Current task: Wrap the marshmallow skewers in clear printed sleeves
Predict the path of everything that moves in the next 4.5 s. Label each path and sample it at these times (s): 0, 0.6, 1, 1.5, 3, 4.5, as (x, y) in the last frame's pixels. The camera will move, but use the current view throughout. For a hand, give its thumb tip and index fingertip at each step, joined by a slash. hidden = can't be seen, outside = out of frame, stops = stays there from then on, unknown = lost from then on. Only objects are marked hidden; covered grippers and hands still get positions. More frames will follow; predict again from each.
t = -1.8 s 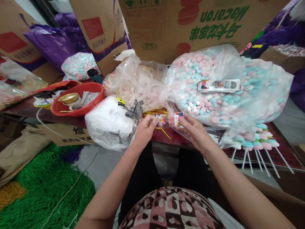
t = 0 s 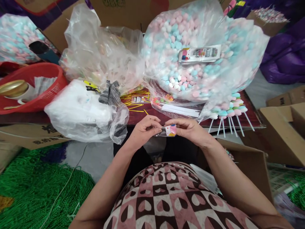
clear printed sleeve: (166, 131) (169, 131) (168, 126) (158, 119) (167, 129) (172, 130)
pastel marshmallow skewer: (240, 104) (240, 104) (237, 102) (263, 99) (193, 131) (172, 114)
left hand: (161, 129)/(162, 129) (162, 128)/(162, 131) (161, 125)/(161, 125) (156, 120)/(152, 119) (161, 128)/(161, 127) (166, 129)/(164, 130)
right hand: (169, 130)/(165, 124) (189, 124)/(183, 126) (246, 114)/(244, 113) (271, 113)/(259, 113) (215, 135)/(211, 132) (185, 126)/(182, 127)

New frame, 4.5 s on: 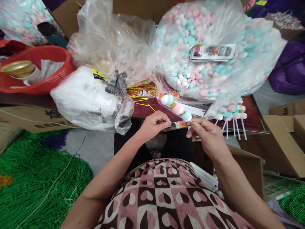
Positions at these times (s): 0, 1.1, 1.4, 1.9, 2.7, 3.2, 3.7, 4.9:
clear printed sleeve: (177, 125) (178, 120) (168, 119) (169, 119) (171, 126) (173, 128) (170, 127) (145, 91)
pastel marshmallow skewer: (179, 109) (194, 98) (220, 108) (201, 123) (192, 129) (186, 132) (180, 132) (161, 108)
left hand: (172, 124)/(169, 124) (164, 119)/(160, 123) (156, 116)/(153, 119) (157, 116)/(154, 119) (160, 120)/(157, 123) (161, 120)/(158, 123) (161, 117)/(159, 120) (166, 96)/(165, 106)
right hand: (192, 122)/(188, 123) (202, 117)/(198, 120) (227, 126)/(219, 128) (220, 134)/(213, 135) (212, 137)/(208, 139) (204, 138)/(202, 138) (198, 137)/(194, 139) (172, 131)/(168, 130)

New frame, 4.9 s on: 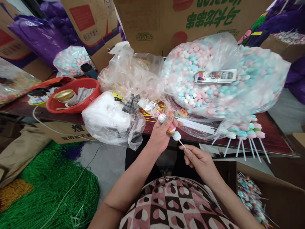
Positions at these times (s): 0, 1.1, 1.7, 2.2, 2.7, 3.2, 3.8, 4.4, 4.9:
clear printed sleeve: (157, 113) (174, 116) (169, 118) (169, 118) (165, 121) (165, 122) (164, 119) (191, 143) (192, 138)
pastel marshmallow skewer: (171, 128) (175, 116) (170, 118) (169, 118) (165, 121) (164, 120) (164, 120) (191, 145) (191, 140)
left hand: (175, 117)/(174, 125) (179, 131)/(182, 132) (174, 133)/(173, 134) (170, 132)/(170, 133) (170, 137)/(169, 144) (171, 141)/(169, 147) (176, 130)/(179, 123) (190, 160)/(190, 172) (184, 150)/(188, 160)
right hand: (182, 148)/(178, 147) (184, 144)/(179, 147) (180, 146)/(176, 148) (179, 146)/(173, 145) (179, 143)/(174, 146) (178, 142)/(175, 148) (174, 145)/(171, 151) (196, 143)/(182, 129) (185, 140)/(183, 128)

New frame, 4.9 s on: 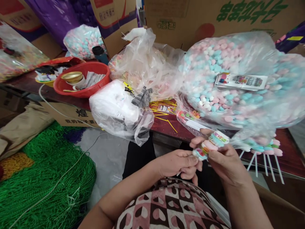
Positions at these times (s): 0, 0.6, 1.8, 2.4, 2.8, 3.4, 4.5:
clear printed sleeve: (211, 144) (154, 118) (170, 121) (172, 119) (180, 128) (181, 124) (184, 127)
pastel marshmallow skewer: (210, 146) (154, 120) (169, 122) (171, 120) (180, 128) (180, 125) (185, 125)
gold twist tie: (173, 126) (173, 126) (162, 131) (169, 133) (174, 139) (176, 135) (189, 114)
left hand: (200, 156)/(200, 166) (157, 127)/(159, 133) (169, 130)/(168, 136) (170, 128)/(169, 137) (175, 136)/(173, 147) (177, 131)/(177, 144) (176, 136)/(190, 150)
right hand: (204, 146)/(200, 132) (176, 129)/(175, 127) (172, 134)/(172, 135) (172, 134)/(171, 134) (175, 138)/(176, 138) (180, 135)/(180, 140) (195, 120)/(191, 122)

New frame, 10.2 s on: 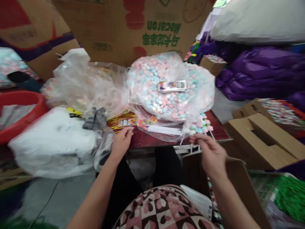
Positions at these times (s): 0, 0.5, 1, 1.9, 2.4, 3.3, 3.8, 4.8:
clear printed sleeve: (125, 122) (125, 122) (125, 122) (125, 122) (130, 123) (140, 137) (142, 148) (148, 146)
left hand: (132, 131)/(133, 128) (114, 136)/(118, 133) (83, 143)/(76, 138) (130, 125)/(128, 124) (128, 123)/(128, 124) (137, 139)/(136, 140) (140, 144)/(138, 148) (143, 145)/(147, 144)
right hand: (196, 139)/(192, 136) (154, 137)/(151, 137) (154, 140)/(150, 140) (153, 140)/(148, 141) (153, 141)/(148, 141) (148, 131)/(149, 130) (151, 135)/(155, 143) (160, 141)/(157, 141)

